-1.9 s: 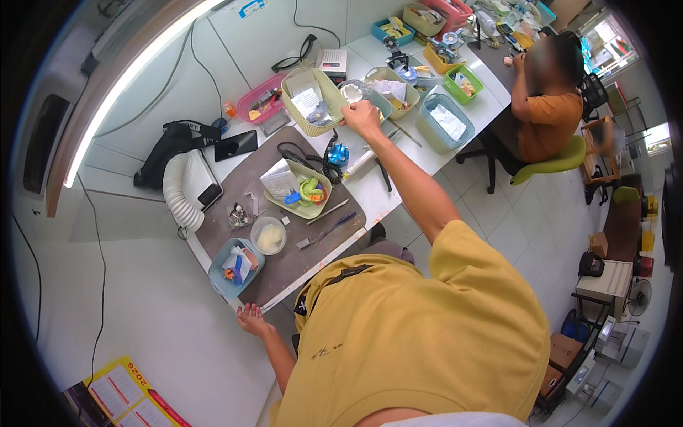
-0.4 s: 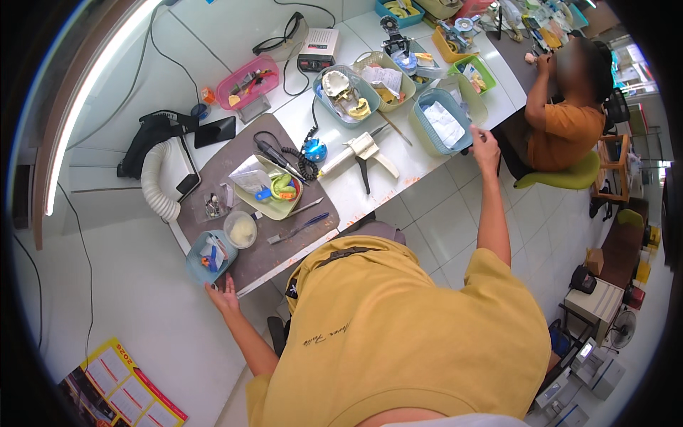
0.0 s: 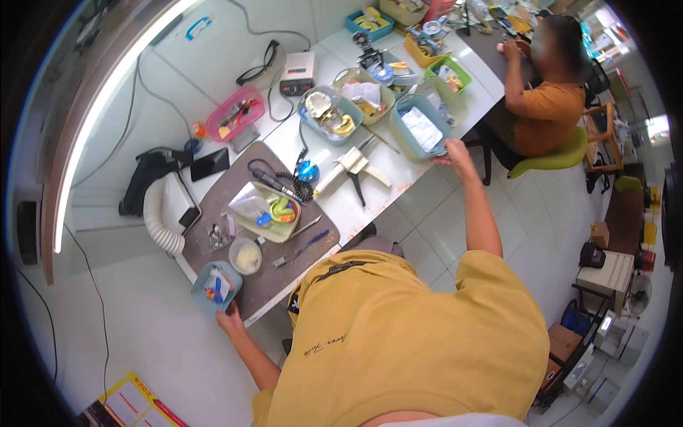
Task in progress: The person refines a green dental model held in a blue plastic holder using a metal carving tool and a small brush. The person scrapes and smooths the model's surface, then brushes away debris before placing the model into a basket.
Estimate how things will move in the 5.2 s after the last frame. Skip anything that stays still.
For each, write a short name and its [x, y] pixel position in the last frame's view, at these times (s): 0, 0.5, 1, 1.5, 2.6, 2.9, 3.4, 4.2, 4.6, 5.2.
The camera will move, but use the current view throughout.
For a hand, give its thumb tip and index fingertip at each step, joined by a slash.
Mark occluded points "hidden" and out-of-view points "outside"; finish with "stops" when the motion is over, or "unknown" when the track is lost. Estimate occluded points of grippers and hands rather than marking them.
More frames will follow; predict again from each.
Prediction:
nested blue and cream baskets with white paper: [419, 128] [418, 128] [426, 126] [360, 168] [219, 310] [221, 311] [230, 304] [221, 318] [243, 342] [290, 333]
blue basket with dental impression tray: [217, 286] [195, 299] [261, 265] [254, 296] hidden hidden hidden hidden hidden hidden
left hand: [216, 309]/[218, 302] [189, 321]/[188, 309] [237, 286]/[238, 276] [246, 320]/[243, 311] [217, 332]/[222, 314] [218, 332]/[225, 313] [222, 331]/[227, 313] [202, 330]/[210, 311] [216, 296]/[246, 287] [328, 281]/[350, 294]
right hand: [443, 142]/[437, 139] [438, 140]/[433, 136] [455, 136]/[448, 131] [411, 151]/[402, 151] [233, 279]/[226, 280] [235, 278]/[227, 279] [235, 280]/[233, 274] [228, 289]/[231, 288] [242, 308]/[247, 309] [325, 285]/[324, 261]

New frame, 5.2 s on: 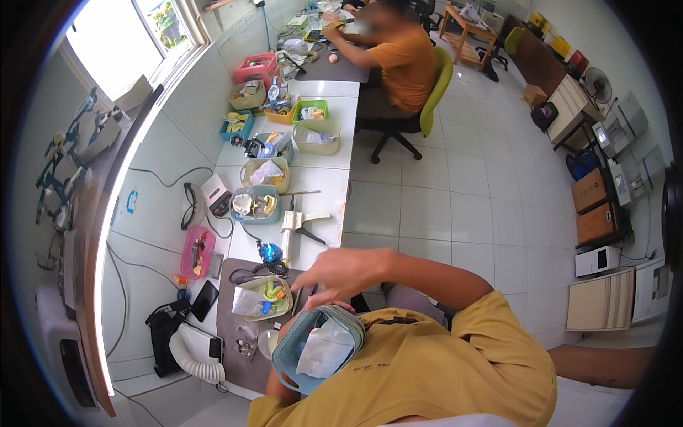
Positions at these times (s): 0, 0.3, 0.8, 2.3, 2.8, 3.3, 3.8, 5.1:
nested blue and cream baskets with white paper: [319, 348] [333, 318] [452, 221] [526, 69] [520, 48] [493, 20] [466, 6] outside
left hand: [322, 295]/[352, 297] [346, 268]/[371, 276] [461, 185]/[471, 204] [525, 64]/[530, 75] [514, 41]/[520, 50] [489, 17]/[495, 24] [460, 3]/[466, 8] outside
right hand: [320, 298]/[311, 284] [451, 247]/[444, 246] [464, 320]/[466, 318] [518, 203]/[517, 208] [528, 93]/[526, 94] [512, 101]/[514, 105] [492, 77]/[492, 79] outside

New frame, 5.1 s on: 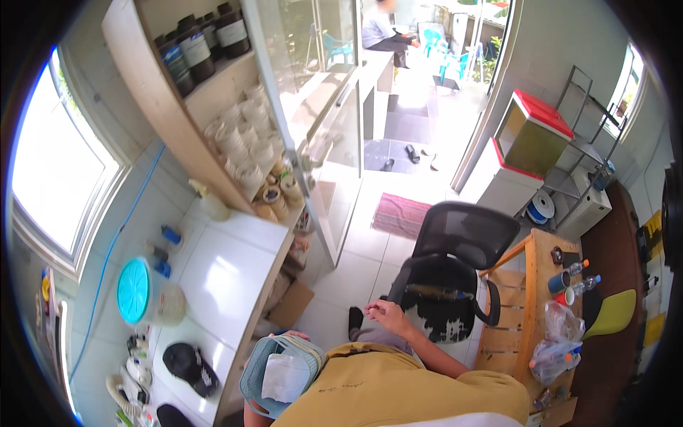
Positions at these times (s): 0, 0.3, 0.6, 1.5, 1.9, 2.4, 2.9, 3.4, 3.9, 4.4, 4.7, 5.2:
nested blue and cream baskets with white paper: [281, 375] [316, 252] [367, 180] [396, 101] [409, 85] [410, 77] [396, 75] [385, 65] [378, 58] [368, 54] [368, 53] [369, 43]
left hand: [277, 331]/[304, 334] [311, 216]/[333, 227] [354, 165]/[370, 174] [372, 102]/[382, 105] [388, 85]/[396, 88] [391, 76]/[396, 80] [382, 75]/[387, 78] [375, 64]/[379, 69] [369, 60]/[372, 62] [362, 56]/[363, 58] [365, 56]/[366, 60] [371, 56]/[365, 59]
right hand: [371, 310]/[366, 307] [368, 238]/[363, 234] [394, 165]/[397, 161] [410, 95]/[408, 94] [422, 80]/[418, 82] [422, 73]/[418, 75] [407, 72]/[403, 73] [395, 62]/[391, 63] [386, 55]/[383, 56] [373, 49]/[371, 51] [371, 48]/[372, 49] [371, 40]/[373, 41]

